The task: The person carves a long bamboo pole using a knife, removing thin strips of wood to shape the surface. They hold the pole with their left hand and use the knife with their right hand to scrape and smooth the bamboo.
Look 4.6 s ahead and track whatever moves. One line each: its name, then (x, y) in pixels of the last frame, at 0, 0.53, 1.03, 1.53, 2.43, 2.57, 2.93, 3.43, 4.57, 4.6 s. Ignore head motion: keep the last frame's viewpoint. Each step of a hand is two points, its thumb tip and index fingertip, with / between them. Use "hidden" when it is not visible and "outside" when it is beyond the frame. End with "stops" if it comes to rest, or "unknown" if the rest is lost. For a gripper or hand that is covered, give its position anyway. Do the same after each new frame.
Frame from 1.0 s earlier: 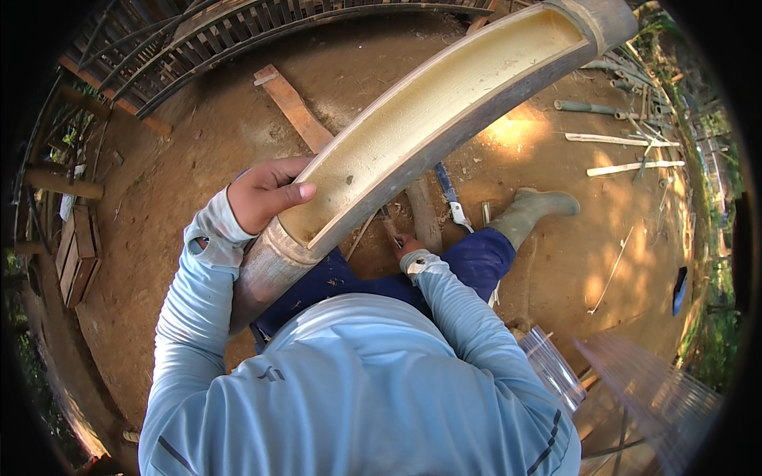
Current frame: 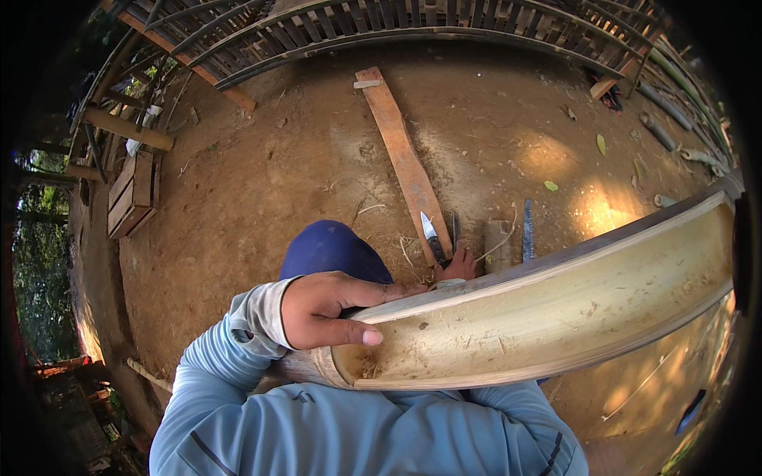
bamboo pole with carved slot: (512, 324) (505, 326) (512, 306) (533, 334) (539, 364) (539, 364) (535, 352) (537, 350) stops
machete with wooden handle: (454, 232) (454, 232) (523, 283) (600, 351) (407, 336) (408, 338) (399, 345) (400, 343) (404, 341) (409, 338)
left hand: (381, 341)/(417, 295) (380, 341)/(415, 297) (388, 345)/(417, 293) (393, 396)/(415, 308) (415, 450)/(485, 304) (420, 447)/(487, 300) (414, 434)/(479, 291) (411, 435)/(470, 296) (407, 440)/(467, 307) (404, 439)/(462, 305)
right hand: (441, 258)/(460, 236) (446, 254)/(457, 238) (445, 283)/(452, 280) (538, 356)/(537, 353) (453, 392)/(470, 388) (454, 393)/(471, 390) (457, 400)/(473, 396) (449, 400)/(465, 396) (430, 402)/(456, 395) (430, 404)/(458, 394)

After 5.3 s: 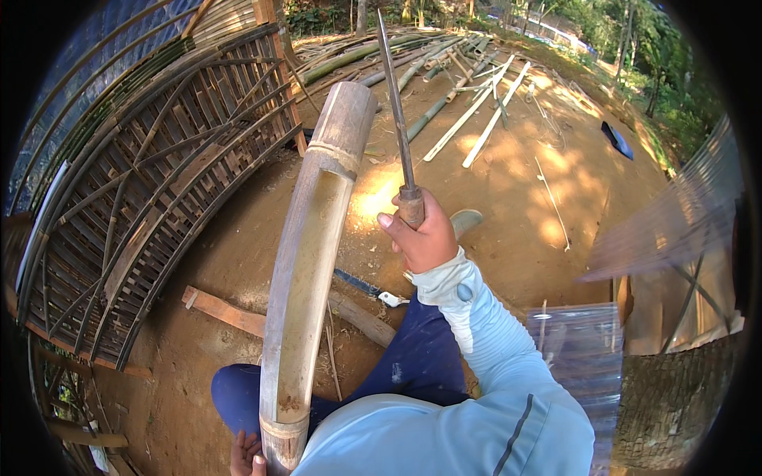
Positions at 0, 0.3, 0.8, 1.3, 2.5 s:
bamboo pole with carved slot: (293, 321) (291, 316) (298, 315) (299, 311) (294, 387)
machete with wooden handle: (398, 125) (395, 46) (350, 28) (329, 31) (412, 104)
left hand: (259, 459)/(236, 434) (252, 460)/(255, 457) (267, 430)/(275, 429) (271, 417)/(283, 417) outside
right hand: (378, 218)/(395, 207) (375, 120)/(405, 110) (340, 92)/(368, 79) (340, 103)/(368, 81) (403, 157)/(417, 155)

